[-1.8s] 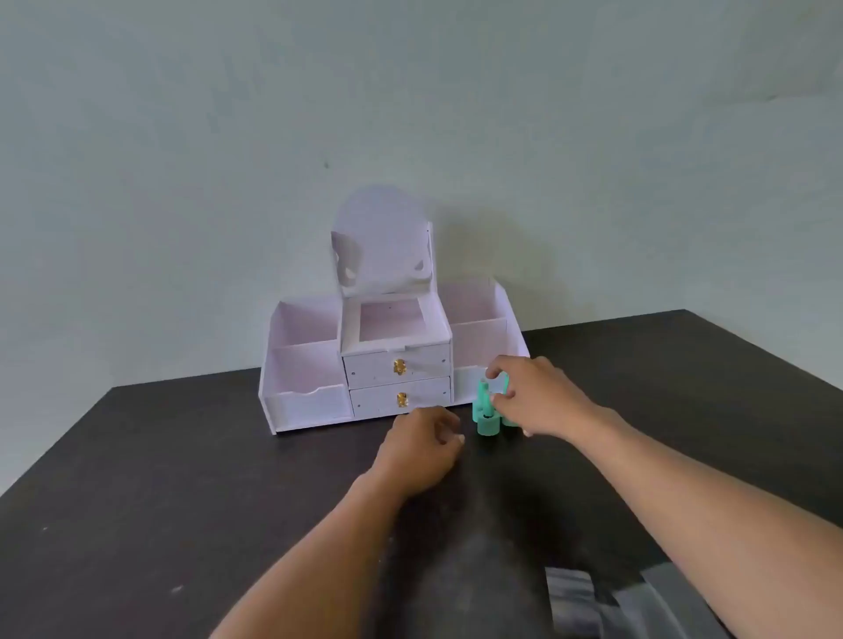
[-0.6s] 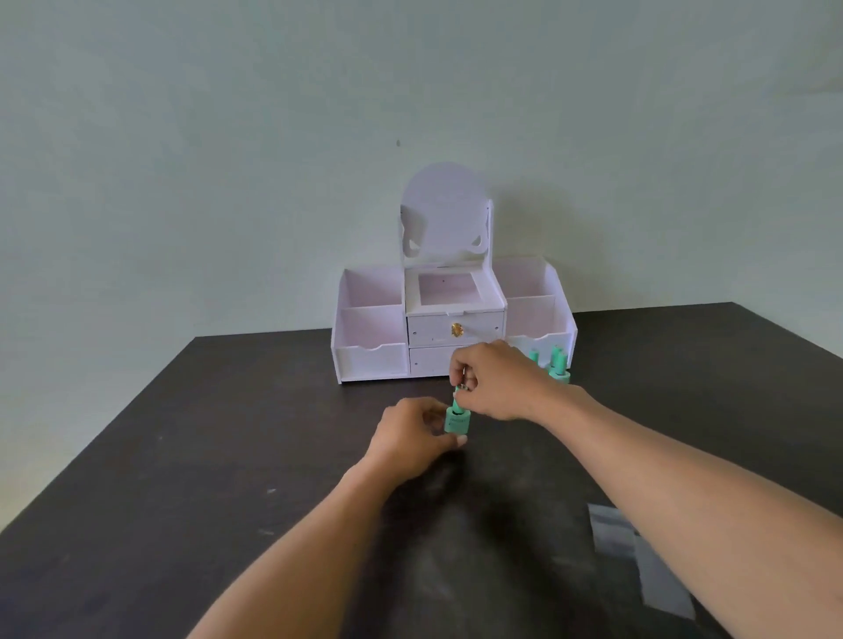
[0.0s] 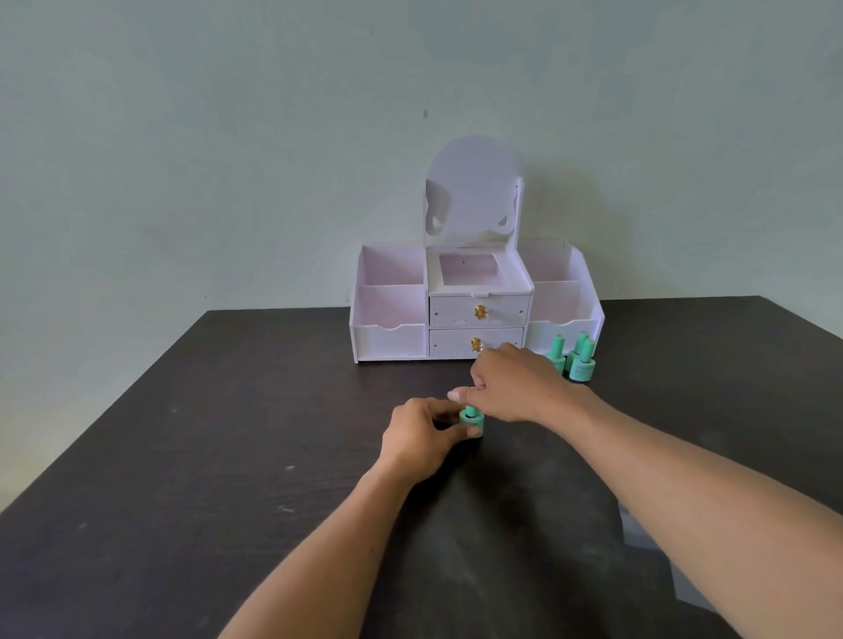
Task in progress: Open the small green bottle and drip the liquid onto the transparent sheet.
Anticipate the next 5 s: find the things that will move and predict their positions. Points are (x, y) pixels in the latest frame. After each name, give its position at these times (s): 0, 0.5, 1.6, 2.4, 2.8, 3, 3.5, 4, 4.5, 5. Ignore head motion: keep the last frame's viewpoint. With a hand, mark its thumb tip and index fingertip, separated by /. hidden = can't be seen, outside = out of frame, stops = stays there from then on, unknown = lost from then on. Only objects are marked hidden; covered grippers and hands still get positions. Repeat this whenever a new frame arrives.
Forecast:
green cap with dark brush: (472, 407) (472, 408) (472, 399) (479, 375) (483, 376) (503, 377) (622, 426) (661, 464) (567, 492) (572, 480)
small transparent sheet: (635, 530) (635, 530) (635, 530) (635, 530) (635, 530) (635, 530) (635, 530) (628, 524) (560, 526) (555, 525)
left hand: (477, 429)/(464, 407) (479, 428)/(468, 406) (480, 429)/(471, 409) (480, 429)/(468, 408) (481, 432)/(469, 410) (469, 426)/(449, 397) (589, 488)/(573, 462) (631, 535)/(609, 494) (561, 531)/(542, 487) (553, 531)/(536, 487)
right hand: (448, 392)/(490, 394) (453, 395)/(485, 392) (460, 410)/(459, 388) (475, 365)/(476, 371) (479, 369)/(481, 373) (501, 368)/(499, 372) (621, 415)/(617, 420) (664, 457)/(656, 460) (566, 483)/(564, 489) (573, 471)/(568, 478)

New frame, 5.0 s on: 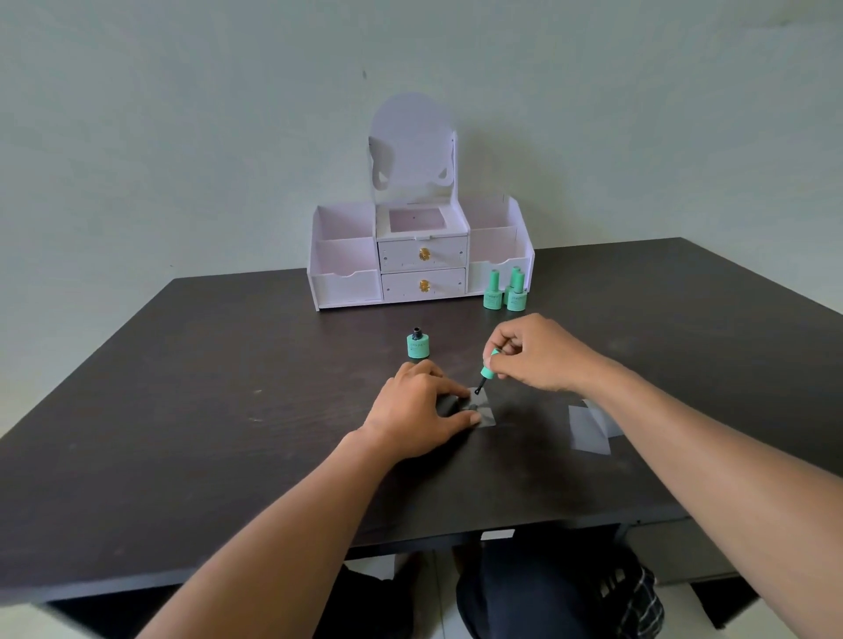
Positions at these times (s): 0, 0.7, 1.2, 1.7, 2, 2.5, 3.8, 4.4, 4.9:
green cap with dark brush: (490, 368) (376, 377) (351, 374) (389, 339) (438, 290) (432, 304) (418, 324) stops
small transparent sheet: (481, 408) (352, 418) (320, 416) (326, 415) stops
left hand: (479, 412)/(469, 386) (353, 422)/(349, 400) (321, 420)/(319, 392) (330, 383)/(328, 359) (400, 352)/(389, 328) (422, 351)/(415, 337) stops
right hand: (493, 363)/(487, 368) (378, 373)/(373, 379) (352, 372)/(349, 377) (391, 334)/(387, 339) (441, 286)/(437, 288) (436, 299)/(430, 300) (400, 322)/(426, 318) (389, 307)/(433, 317) (397, 307)/(427, 315)

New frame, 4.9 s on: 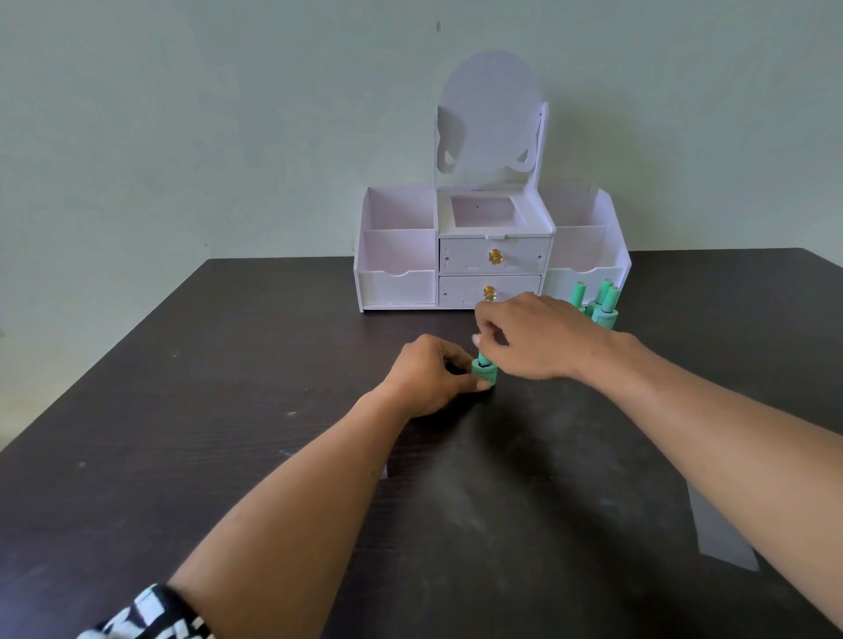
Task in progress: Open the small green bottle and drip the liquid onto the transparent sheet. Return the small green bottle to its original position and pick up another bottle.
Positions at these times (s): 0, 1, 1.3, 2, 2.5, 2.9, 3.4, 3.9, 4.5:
small green bottle: (485, 373) (481, 368) (402, 323) (365, 339) stops
green cap with dark brush: (485, 356) (483, 342) (403, 296) (362, 317) stops
small green bottle: (578, 308) (578, 308) (578, 308) (578, 308) (578, 308) (578, 308) (567, 331) (536, 411) (533, 411)
green cap with pale brush: (578, 294) (578, 294) (578, 294) (578, 294) (579, 293) (579, 292) (573, 307) (543, 384) (540, 386)
left hand: (485, 381)/(477, 367) (484, 386)/(473, 355) (378, 333)/(365, 317) (337, 345)/(330, 336) (479, 324)/(470, 319) (550, 307)/(543, 304) (525, 333)/(514, 326) (536, 432)/(514, 389) (540, 421)/(530, 399)
right hand: (465, 328)/(502, 341) (470, 341)/(483, 337) (394, 295)/(403, 287) (352, 313)/(369, 300) (547, 289)/(544, 281) (579, 285)/(579, 273) (577, 306)/(573, 297) (544, 384)/(536, 383) (534, 397)/(536, 378)

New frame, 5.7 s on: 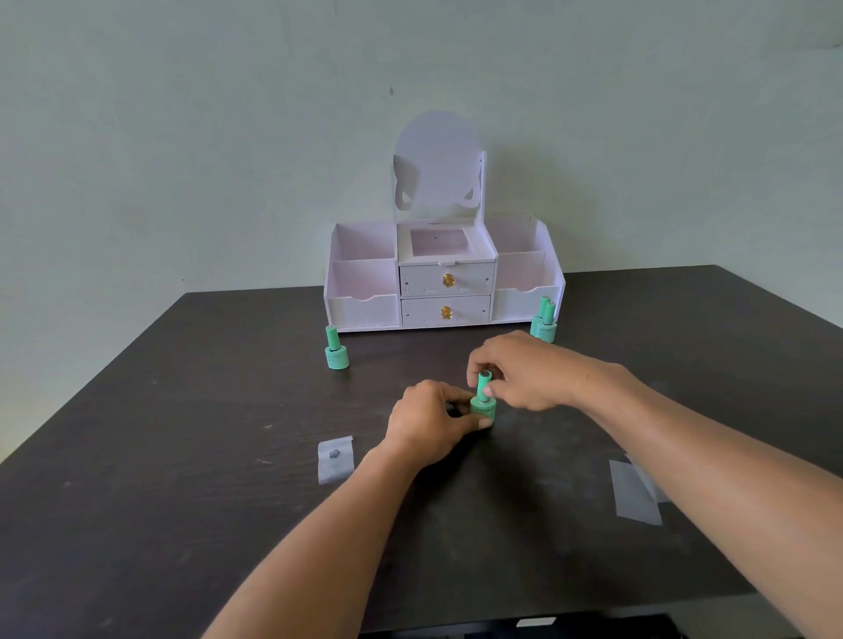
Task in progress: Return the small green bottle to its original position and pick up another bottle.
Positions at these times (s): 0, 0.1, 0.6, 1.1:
green cap with pale brush: (483, 385) (483, 384) (485, 382) (488, 366)
right hand: (486, 388)/(471, 386) (481, 397)/(458, 373) (473, 401)/(463, 368) (485, 364)/(478, 369)

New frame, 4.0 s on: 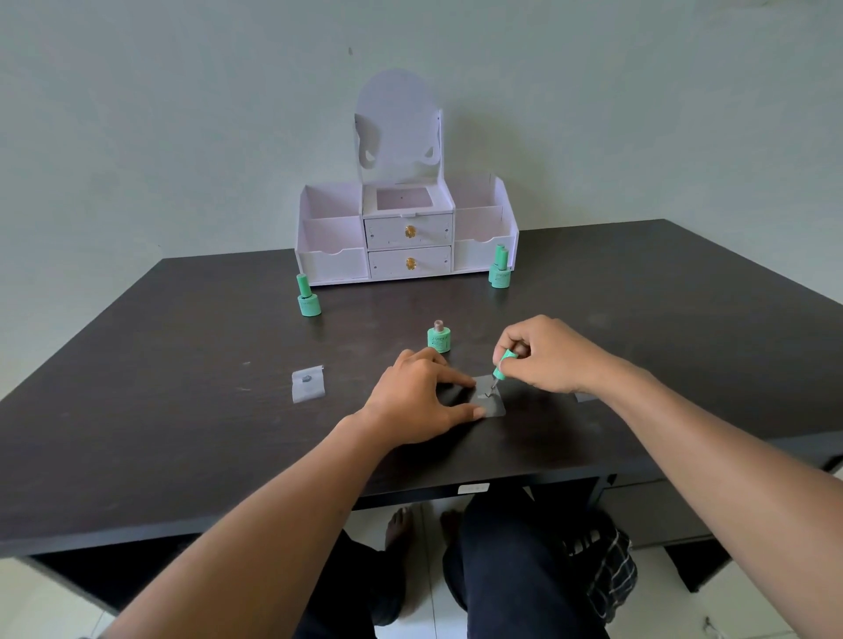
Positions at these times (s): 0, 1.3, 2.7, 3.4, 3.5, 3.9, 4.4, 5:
green cap with pale brush: (504, 365) (391, 338) (451, 294) (436, 318) stops
small transparent sheet: (487, 397) (360, 373) (366, 393) stops
left hand: (483, 408)/(475, 376) (351, 373)/(343, 361) (445, 345)/(436, 334) (439, 347)/(427, 338) stops
right hand: (505, 365)/(496, 370) (390, 338)/(384, 343) (451, 293)/(443, 297) (413, 308)/(441, 312) (424, 307)/(434, 306) (419, 299)/(449, 308) (408, 288)/(456, 307) (422, 307)/(447, 312)

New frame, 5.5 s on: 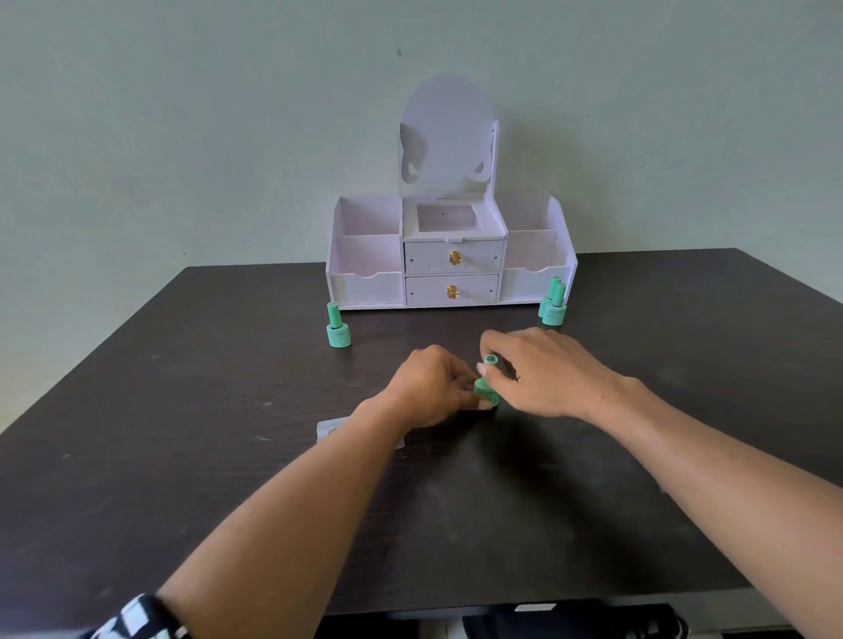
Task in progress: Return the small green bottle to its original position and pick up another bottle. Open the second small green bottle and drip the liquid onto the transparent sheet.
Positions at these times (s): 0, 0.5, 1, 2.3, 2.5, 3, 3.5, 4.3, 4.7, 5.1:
small green bottle: (486, 391) (474, 369) (370, 327) (364, 335) stops
green cap with pale brush: (490, 366) (483, 344) (371, 304) (361, 313) stops
small green bottle: (555, 310) (555, 310) (555, 310) (555, 310) (555, 310) (560, 301) (548, 353) (534, 388) stops
left hand: (488, 402)/(477, 392) (479, 386)/(469, 363) (349, 344)/(342, 343) (485, 333)/(477, 329) (524, 326)/(517, 323) (536, 332)/(528, 326) (533, 381)/(515, 349) (529, 398)/(520, 381) stops
right hand: (473, 362)/(499, 366) (471, 338)/(490, 345) (361, 297)/(379, 298) (522, 293)/(528, 289) (560, 288)/(560, 274) (560, 295)/(561, 289) (545, 330)/(547, 324) (522, 367)/(548, 370) (527, 385)/(519, 367) (524, 374)/(533, 368)

